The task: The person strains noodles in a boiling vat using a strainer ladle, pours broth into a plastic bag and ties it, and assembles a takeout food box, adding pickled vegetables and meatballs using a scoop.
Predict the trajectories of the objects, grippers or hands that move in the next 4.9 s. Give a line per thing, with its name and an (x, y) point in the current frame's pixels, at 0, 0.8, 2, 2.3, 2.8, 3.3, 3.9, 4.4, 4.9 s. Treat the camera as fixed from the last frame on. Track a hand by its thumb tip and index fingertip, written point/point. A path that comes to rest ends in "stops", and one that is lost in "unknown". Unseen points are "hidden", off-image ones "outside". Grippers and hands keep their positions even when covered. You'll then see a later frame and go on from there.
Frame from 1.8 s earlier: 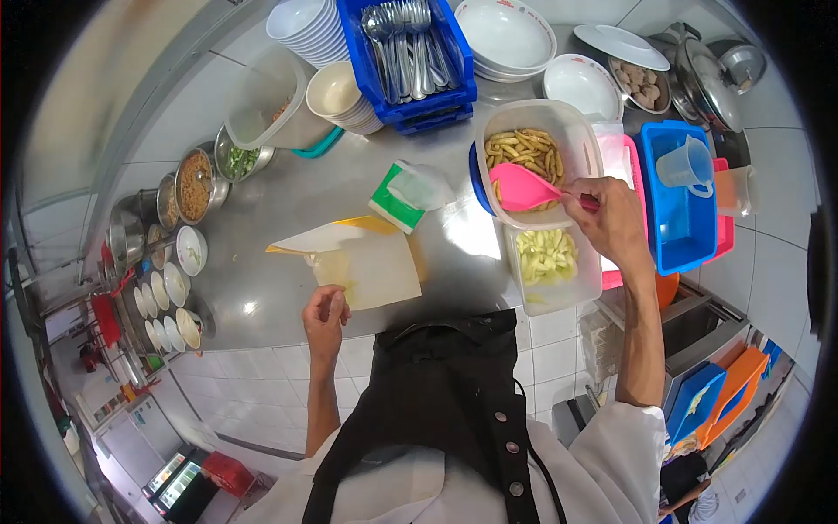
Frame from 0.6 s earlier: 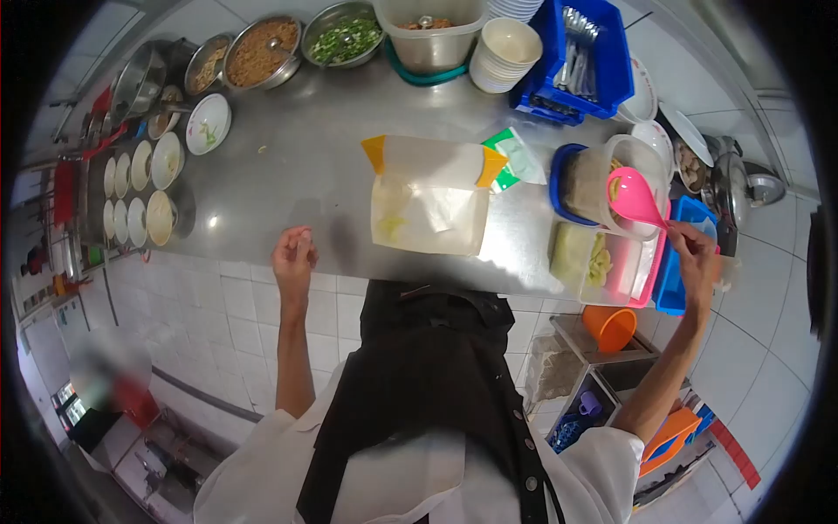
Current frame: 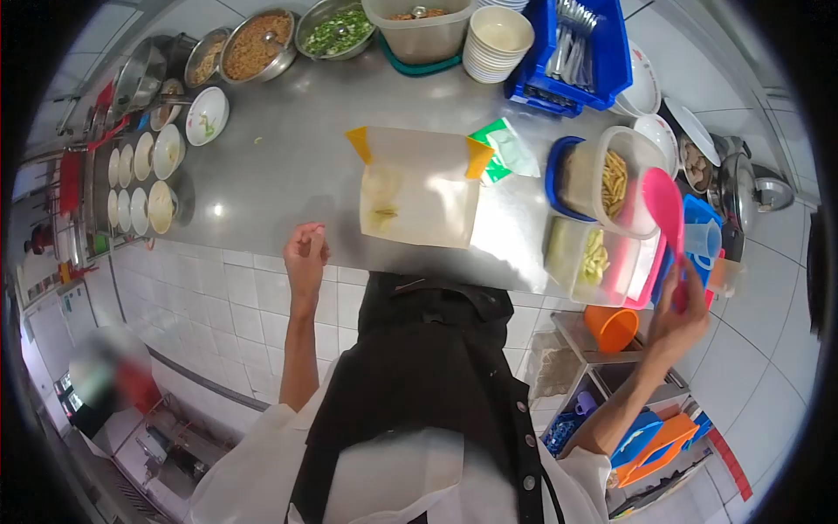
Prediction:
pink plastic scoop: (669, 225) hidden hidden hidden (600, 283) (600, 283) (600, 283) (600, 283) (599, 266)
yellow and white takeout box: (420, 189) (420, 189) (420, 189) (420, 189) (420, 189) (418, 185) (411, 182) (437, 184) (437, 184)
red sauce packet: hidden hidden (237, 213) (230, 240) (337, 253) (378, 217) (378, 221) hidden hidden
orange sauce packet: hidden hidden hidden (303, 270) (397, 223) (407, 223) (390, 222) hidden hidden
left hand: (320, 229)/(323, 228) (303, 295)/(306, 296) (248, 205)/(237, 191) (233, 250)/(232, 238) (314, 258)/(325, 247) (355, 216)/(352, 218) (373, 219)/(370, 216) (337, 211)/(342, 205) (445, 215)/(432, 201)
right hand: (666, 264)/(673, 253) (613, 308)/(639, 294) (284, 240)/(284, 235) (306, 269)/(308, 267) (404, 227)/(402, 219) (473, 208)/(474, 199) (417, 201)/(416, 187) (345, 226)/(333, 207) (599, 284)/(599, 275)

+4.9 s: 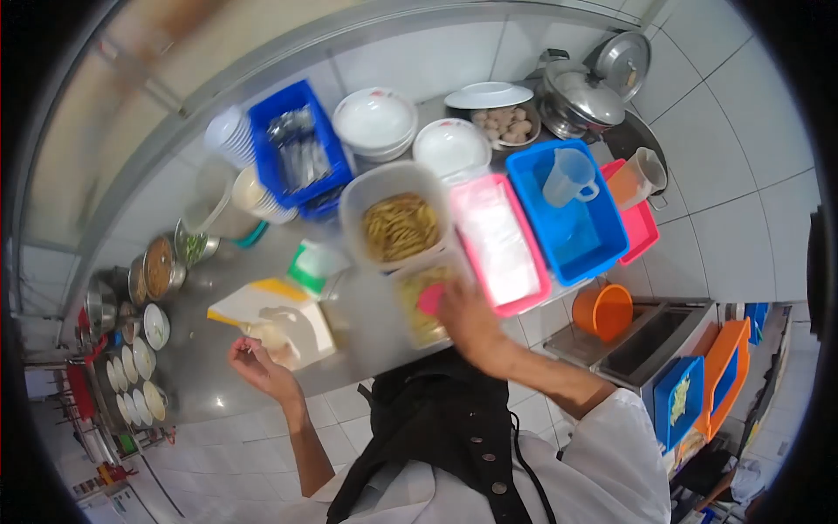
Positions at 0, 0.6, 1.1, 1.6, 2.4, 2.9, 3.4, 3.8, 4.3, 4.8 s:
pink plastic scoop: (433, 300) (581, 156) (507, 109) (517, 122) (671, 158) (663, 105) (609, 110) (601, 109) (678, 151) (650, 217)
steel pot lid with black knob: (584, 92) (584, 92) (584, 92) (584, 92) (587, 95) (574, 45) (533, 62) (553, 63) (592, 90) (590, 98)
meatball: hidden hidden hidden hidden hidden hidden (586, 124) (574, 118) (600, 160) (626, 211)
left hand: (254, 343)/(245, 338) (469, 181)/(459, 171) (498, 266)/(492, 265) (453, 274)/(446, 274) (600, 76)/(589, 62) (596, 20)/(583, 12) (553, 18)/(537, 11) (571, 29)/(555, 21) (602, 69)/(589, 62) (602, 83)/(592, 69)
right hand: (451, 314)/(450, 306) (601, 178)/(595, 175) (517, 121)/(519, 123) (535, 122)/(529, 121) (685, 171)/(682, 165) (678, 120)/(673, 113) (625, 111)/(618, 106) (619, 111)/(611, 108) (695, 160)/(688, 153) (667, 250)/(664, 232)

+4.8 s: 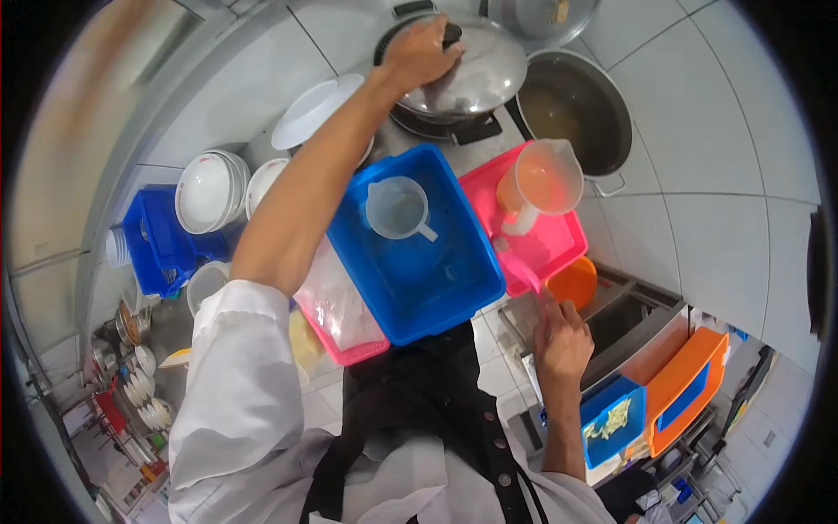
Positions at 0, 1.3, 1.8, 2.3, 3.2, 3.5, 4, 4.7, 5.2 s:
pink plastic scoop: (521, 271) (601, 201) hidden hidden hidden hidden hidden hidden hidden
steel pot lid with black knob: (458, 65) (431, 72) hidden hidden hidden hidden hidden hidden hidden
meatball: (500, 245) (550, 186) hidden hidden hidden hidden hidden hidden hidden
left hand: (461, 44)/(446, 22) (267, 348)/(258, 342) (259, 460)/(257, 460) (253, 503)/(255, 501) (240, 517)/(237, 509) (204, 502)/(205, 497) (261, 473)/(265, 472) (245, 492)/(248, 489) (207, 490)/(207, 488)
right hand: (546, 320)/(549, 290) (633, 223)/(631, 205) (333, 385)/(337, 366) (254, 473)/(246, 465) (226, 491)/(230, 489) (202, 467)/(201, 466) (159, 427)/(165, 429) (145, 457)/(147, 455) (238, 458)/(240, 458)

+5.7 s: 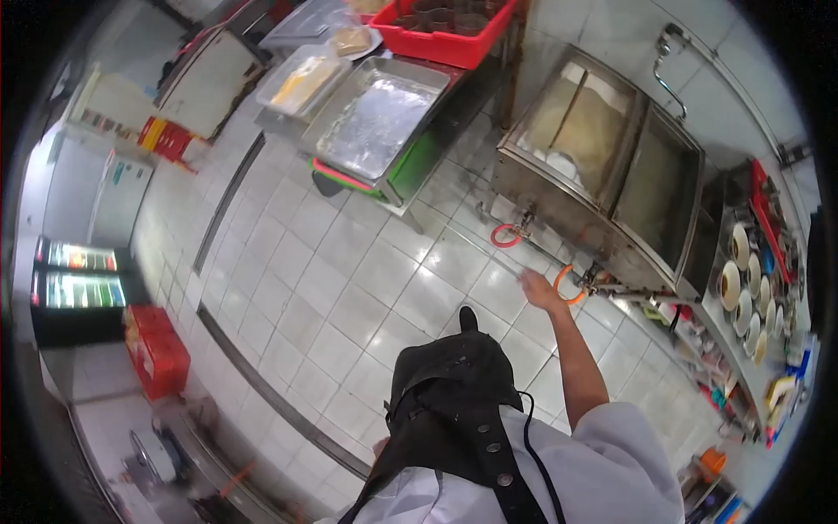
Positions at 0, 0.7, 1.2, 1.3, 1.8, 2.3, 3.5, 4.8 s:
thin metal utensil: (495, 258) (524, 245) (429, 361) (413, 397) outside outside hidden hidden
left hand: (390, 434)/(391, 435) (301, 229)/(304, 231) (351, 270)/(348, 275) unknown
right hand: (523, 285)/(522, 283) (536, 266)/(536, 266) (423, 369)/(427, 366) unknown

